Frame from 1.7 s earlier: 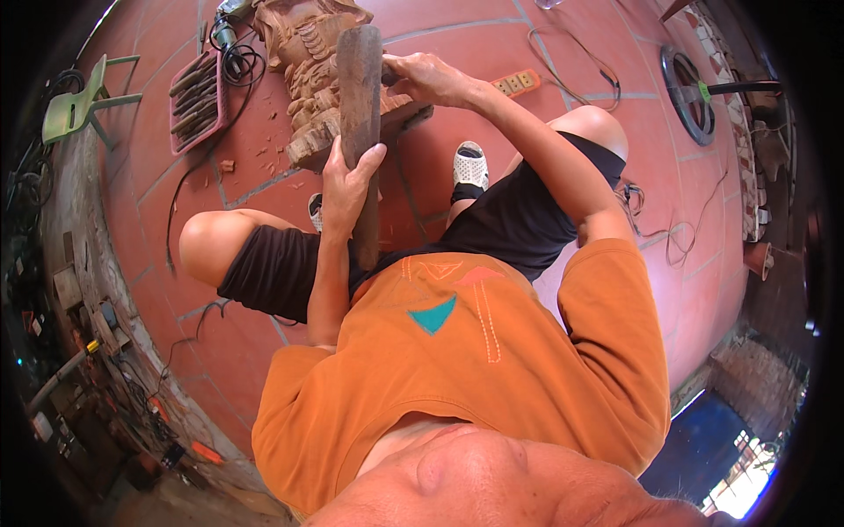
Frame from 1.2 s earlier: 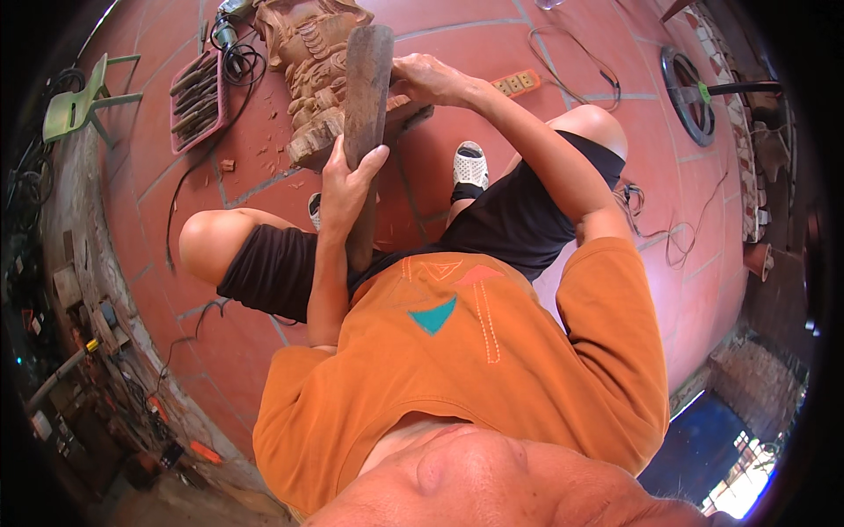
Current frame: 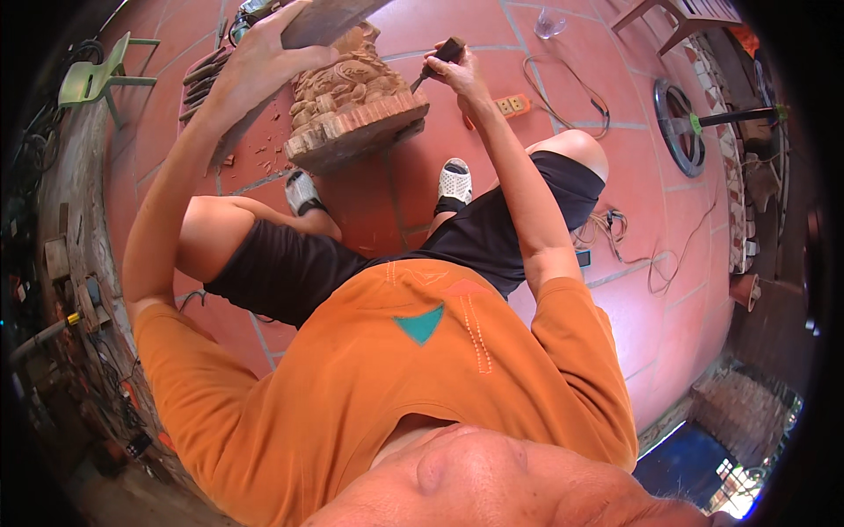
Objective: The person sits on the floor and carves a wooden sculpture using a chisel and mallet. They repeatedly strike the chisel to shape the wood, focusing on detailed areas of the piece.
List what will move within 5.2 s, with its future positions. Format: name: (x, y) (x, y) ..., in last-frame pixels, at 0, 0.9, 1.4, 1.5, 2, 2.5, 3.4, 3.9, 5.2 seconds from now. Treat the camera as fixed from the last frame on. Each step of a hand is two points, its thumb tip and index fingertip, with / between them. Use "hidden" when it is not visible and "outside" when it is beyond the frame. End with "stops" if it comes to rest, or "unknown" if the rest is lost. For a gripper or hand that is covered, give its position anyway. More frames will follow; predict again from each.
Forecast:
long wooden mallet: (301, 37) (354, 40) (374, 34) (372, 28) (381, 22) (380, 26) (391, 50) (367, 42) (369, 44)
left hand: (329, 55)/(321, 20) (362, 61)/(360, 20) (383, 53)/(400, 8) (399, 40)/outside (416, 34)/outside (422, 25)/outside (415, 60)/(438, 19) (392, 49)/(398, 14) (392, 52)/(400, 8)
right hand: (425, 59)/(435, 47) (425, 63)/(430, 51) (422, 62)/(425, 54) (420, 61)/(425, 52) (418, 60)/(422, 53) (421, 60)/(424, 53) (434, 55)/(433, 53) (437, 56)/(440, 52) (440, 64)/(446, 60)

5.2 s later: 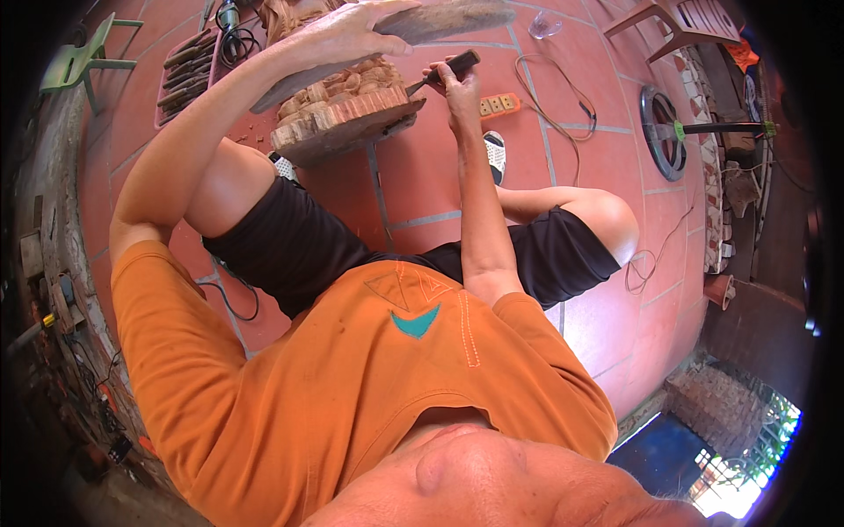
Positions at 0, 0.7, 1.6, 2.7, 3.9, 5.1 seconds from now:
long wooden mallet: (376, 37) (379, 41) (402, 50) (389, 38) (407, 36) (404, 42)
left hand: (402, 48)/(411, 2) (409, 57)/(423, 9) (431, 66)/(447, 23) (425, 48)/(444, 2) (445, 47)/outside (440, 53)/outside

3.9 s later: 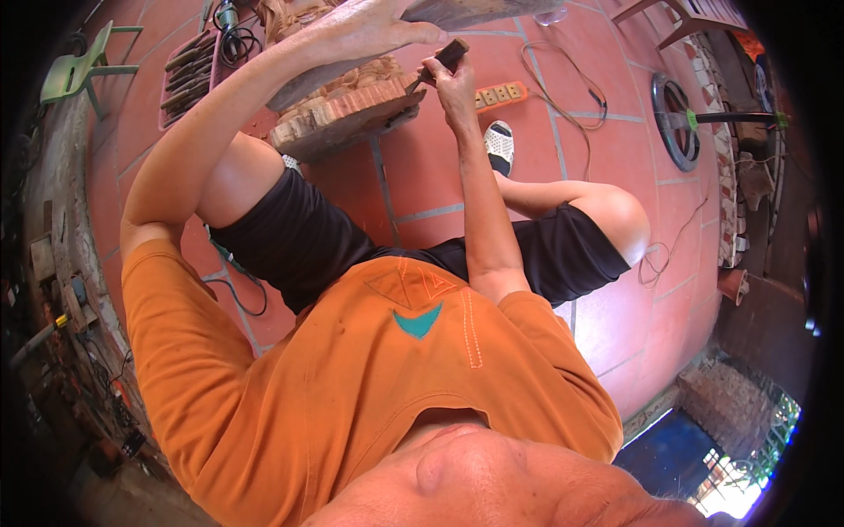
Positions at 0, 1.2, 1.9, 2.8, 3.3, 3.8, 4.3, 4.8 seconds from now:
long wooden mallet: (396, 26) (394, 33) (407, 28) (373, 39) (390, 48) (389, 50) (388, 22) (392, 47)
left hand: (435, 35)/outside (431, 42)/outside (446, 36)/outside (398, 47)/(415, 2) (411, 62)/(426, 14) (411, 60)/(432, 15) (425, 33)/outside (418, 54)/(436, 8)

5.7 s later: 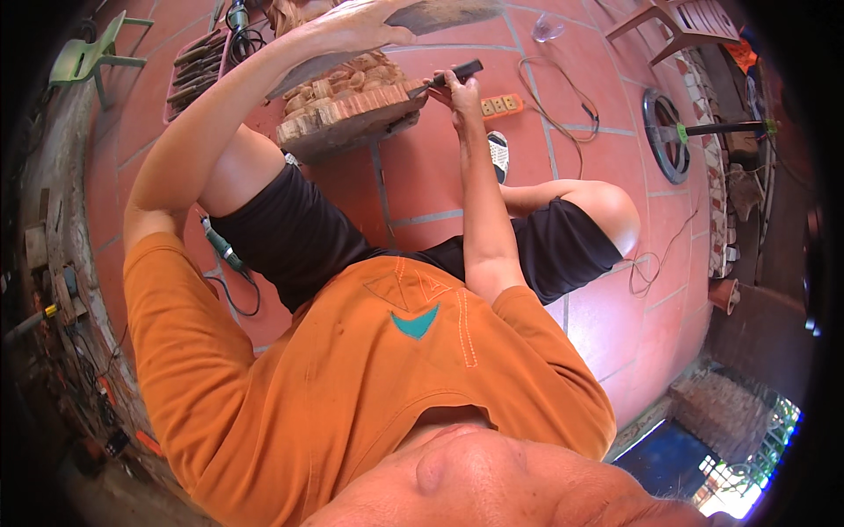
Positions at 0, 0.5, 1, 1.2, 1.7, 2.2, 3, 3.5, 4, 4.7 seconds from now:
long wooden mallet: (377, 29) (363, 27) (270, 45) (284, 86) (316, 120) (317, 123) (300, 102) (317, 117) (319, 111) (347, 117)
dark-handled chisel: (446, 78) (456, 68) (405, 33) (389, 41) (365, 59) (365, 60) (364, 66) (393, 51) (378, 69) (374, 77)
left hand: (404, 39)/outside (406, 23)/outside (312, 1)/outside (312, 71)/(310, 66) (340, 125)/(329, 125) (340, 129)/(331, 130) (328, 104)/(319, 105) (340, 116)/(330, 118) (348, 117)/(333, 111) (371, 130)/(353, 123)
right hand: (442, 71)/(443, 71) (453, 59)/(465, 56) (390, 46)/(390, 28) (373, 51)/(377, 43) (365, 74)/(354, 47) (366, 77)/(358, 51) (366, 81)/(352, 51) (384, 62)/(379, 37) (377, 83)/(369, 54) (374, 87)/(361, 63)

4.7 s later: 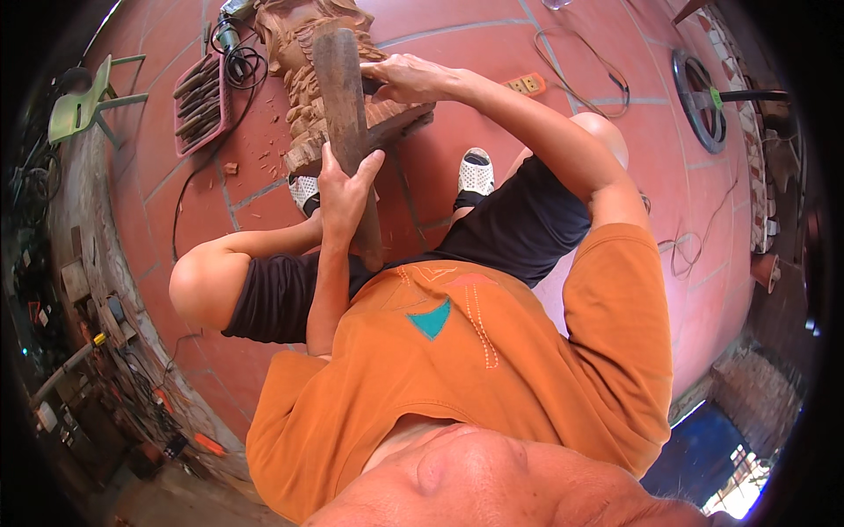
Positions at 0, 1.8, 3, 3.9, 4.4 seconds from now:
long wooden mallet: (348, 142) (334, 157) (341, 151) (349, 156) (353, 153)
dark-handled chisel: (372, 87) (415, 93) (426, 89) (411, 76) (407, 84)
right hand: (374, 99)/(355, 74) (425, 101)/(427, 92) (430, 103)/(434, 101) (409, 87)/(412, 81) (414, 90)/(416, 85)

